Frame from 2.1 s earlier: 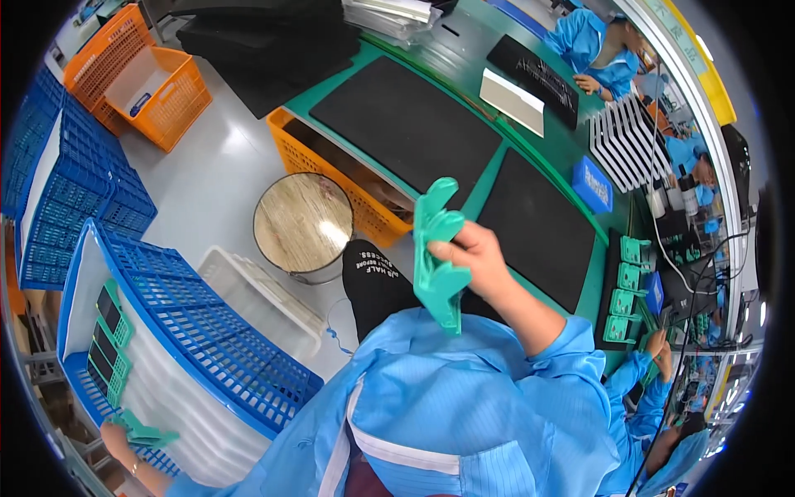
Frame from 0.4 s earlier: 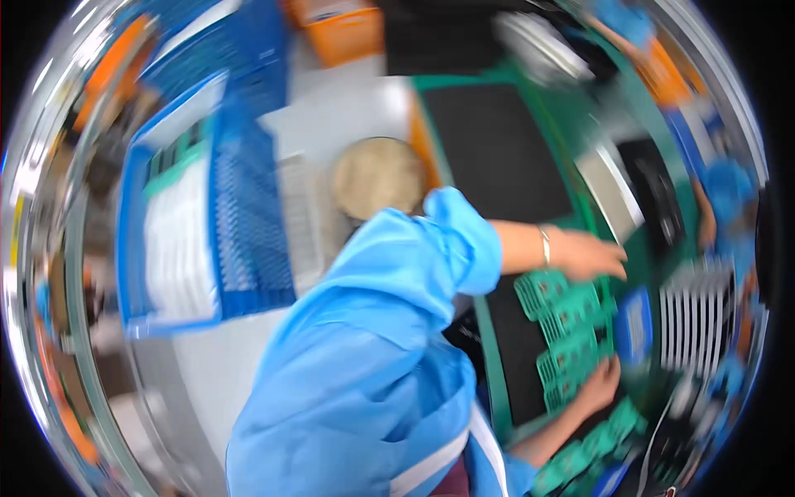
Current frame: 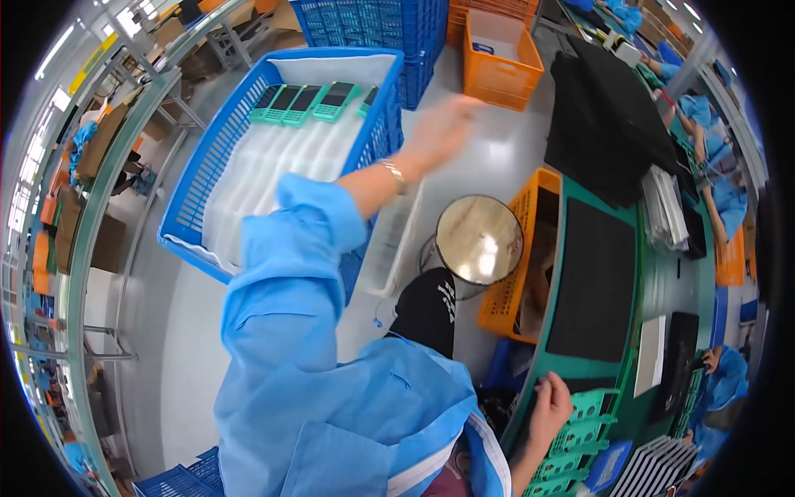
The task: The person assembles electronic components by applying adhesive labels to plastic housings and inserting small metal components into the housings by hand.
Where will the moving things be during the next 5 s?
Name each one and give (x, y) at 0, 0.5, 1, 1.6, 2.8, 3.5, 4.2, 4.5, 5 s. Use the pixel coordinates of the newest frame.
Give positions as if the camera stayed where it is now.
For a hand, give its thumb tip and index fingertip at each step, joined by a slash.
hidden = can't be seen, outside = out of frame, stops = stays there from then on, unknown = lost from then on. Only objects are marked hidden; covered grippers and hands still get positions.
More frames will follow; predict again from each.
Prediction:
green plastic housing: (369, 102) (370, 101) (346, 81) (423, 145) (600, 337) stops
green plastic housing: (334, 101) (334, 101) (334, 101) (334, 101) (303, 31) (594, 272) (597, 278) stops
green plastic housing: (302, 106) (302, 106) (302, 106) (302, 106) (302, 106) (302, 106) (292, 105) (311, 104) (296, 122)
left hand: (460, 129)/(474, 110) (362, 108)/(355, 108) (330, 98)/(337, 94) (392, 163)/(408, 171) (285, 41)/(285, 20) (591, 249)/(605, 240) (317, 90)/(317, 82) (306, 87)/(304, 88) (294, 88)/(293, 86)
right hand: (548, 382)/(549, 374) (491, 314)/(490, 305) (475, 275)/(475, 269) (453, 132)/(434, 118) (611, 345)/(610, 346) (609, 360)/(613, 361) (485, 258)/(481, 249) (463, 257)/(459, 250) (468, 249)/(466, 243)

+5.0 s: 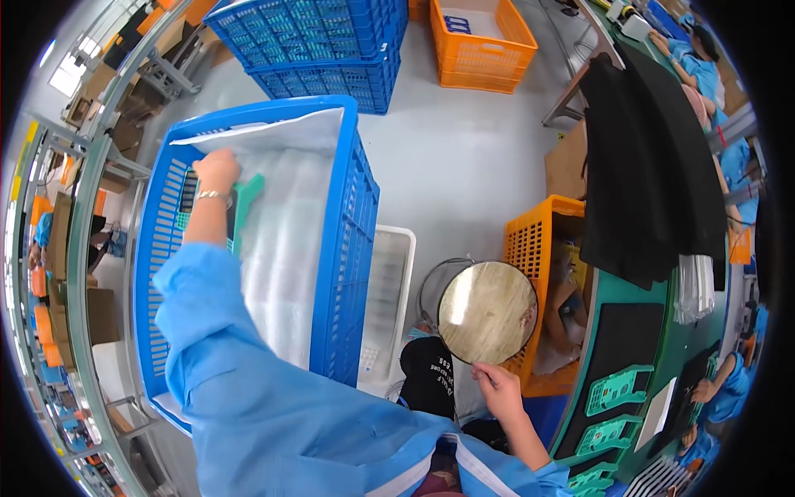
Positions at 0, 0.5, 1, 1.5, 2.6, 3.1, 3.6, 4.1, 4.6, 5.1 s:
green plastic housing: (587, 483) (587, 483) (587, 483) (587, 483) (587, 483) (577, 430) (574, 492) stops
green plastic housing: (244, 209) (481, 380) (621, 359) (629, 353) (627, 375) stops
green plastic housing: (226, 214) (428, 464) (611, 356) (630, 311) (640, 349) stops
sheet of grey adhesive labels: (656, 414) (656, 414) (656, 414) (656, 414) (625, 486) outside outside outside stops
left hand: (226, 167)/(226, 161) (416, 391)/(438, 367) (674, 311)/(689, 277) (622, 299)/(633, 278) (608, 475)/(636, 447) (587, 430)/(593, 412) (579, 494)/(596, 481) outside outside outside
right hand: (480, 373)/(477, 365) (493, 407)/(517, 384) (629, 338)/(629, 334) (645, 366)/(645, 356) outside outside outside outside outside outside

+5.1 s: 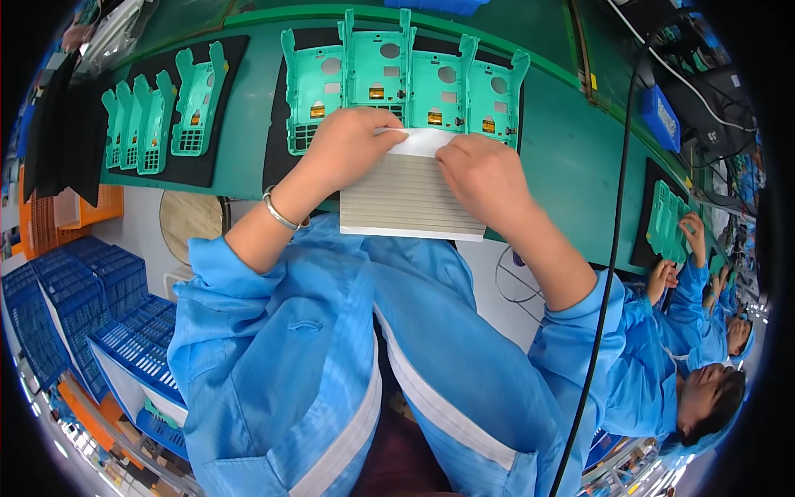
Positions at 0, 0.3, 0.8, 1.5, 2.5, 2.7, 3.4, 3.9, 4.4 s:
sheet of grey adhesive labels: (410, 186) (410, 186) (417, 181) (419, 179) (397, 191) (403, 186) (401, 184) (402, 184) (389, 188)
right hand: (451, 167)/(455, 164) (461, 168)/(461, 165) (514, 109)/(515, 108) (509, 109)/(510, 107) (443, 177)/(446, 176) (463, 113)/(464, 109) (460, 96)/(461, 93) (464, 96)/(465, 91) (440, 167)/(444, 163)

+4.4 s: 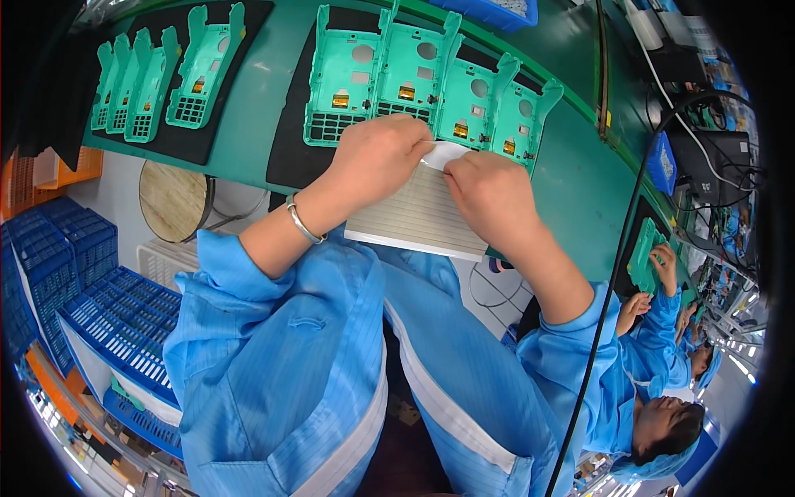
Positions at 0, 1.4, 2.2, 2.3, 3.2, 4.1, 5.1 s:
sheet of grey adhesive labels: (420, 203) (411, 193) (412, 195) (410, 195) (361, 179) (367, 182) (148, 119)
black foam mat: (407, 114) (407, 114) (407, 114) (407, 114) (407, 114) (407, 114) (425, 141)
left hand: (427, 147)/(422, 144) (398, 143)/(392, 140) (399, 143)/(394, 140) (398, 143)/(394, 139) (338, 124)/(335, 122) (345, 130)/(339, 131) (108, 115)/(116, 111)
right hand: (455, 179)/(460, 176) (437, 74)/(440, 73) (434, 72)/(439, 73) (434, 69)/(436, 64) (380, 101)/(383, 99) (372, 76)/(379, 74) (537, 146)/(538, 144)

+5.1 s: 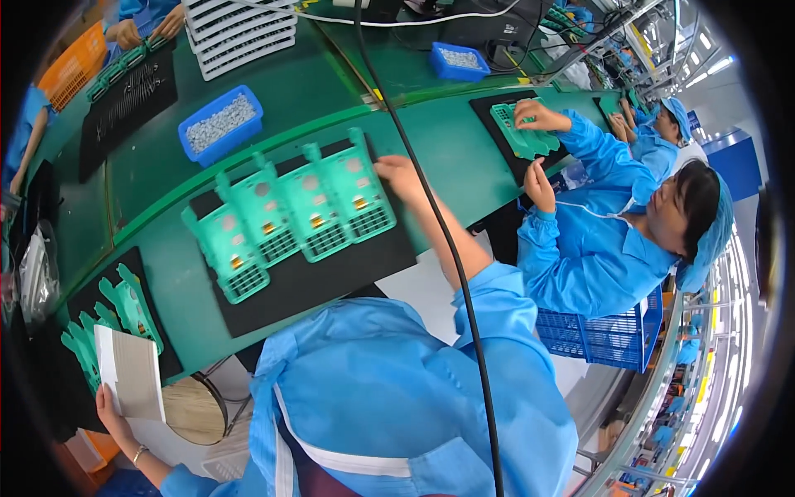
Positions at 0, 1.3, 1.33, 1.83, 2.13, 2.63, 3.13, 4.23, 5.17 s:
green plastic housing: (134, 311) (112, 328) (112, 328) (70, 353) stops
sheet of grey adhesive labels: (130, 374) (108, 395) (107, 396) (92, 402) (124, 397) (131, 393) (132, 391) (128, 400) (126, 399)
black foam mat: (304, 242) (84, 370) stops
left hand: (101, 388)/(104, 382) (86, 396)/(89, 395) (87, 397)/(90, 396) (80, 402)/(85, 399) (106, 378)/(110, 375) (112, 371)/(117, 369) (112, 372)/(115, 368) (108, 373)/(113, 374) (108, 381)/(111, 379)
right hand: (369, 170)/(372, 167) (124, 329)/(125, 299) (126, 330)/(126, 299) (89, 360)/(79, 349) (106, 381)/(98, 376) (127, 378)/(122, 375) (123, 317)/(123, 313) (116, 378)/(113, 374) (105, 348)/(108, 344)

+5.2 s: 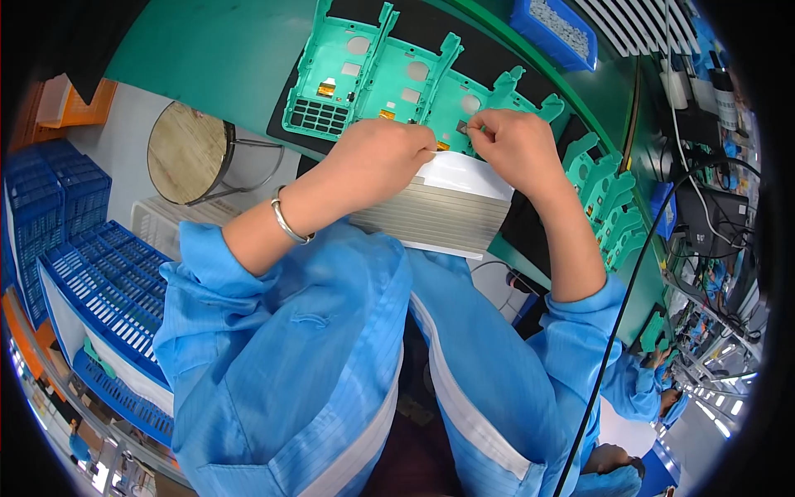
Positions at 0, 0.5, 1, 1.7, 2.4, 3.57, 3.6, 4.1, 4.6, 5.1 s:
sheet of grey adhesive labels: (437, 206) hidden hidden (429, 209) (411, 195) (409, 193) (409, 192) (395, 184) (383, 180) (381, 180)
right hand: (479, 133)/(479, 133) (475, 126)/(476, 127) (471, 128)/(475, 127) (465, 160)/(465, 151) (439, 116)/(438, 117) (426, 93)/(431, 94) (426, 91)/(431, 93) (395, 158)/(399, 155) (375, 70)/(377, 72) (366, 60)/(376, 64)

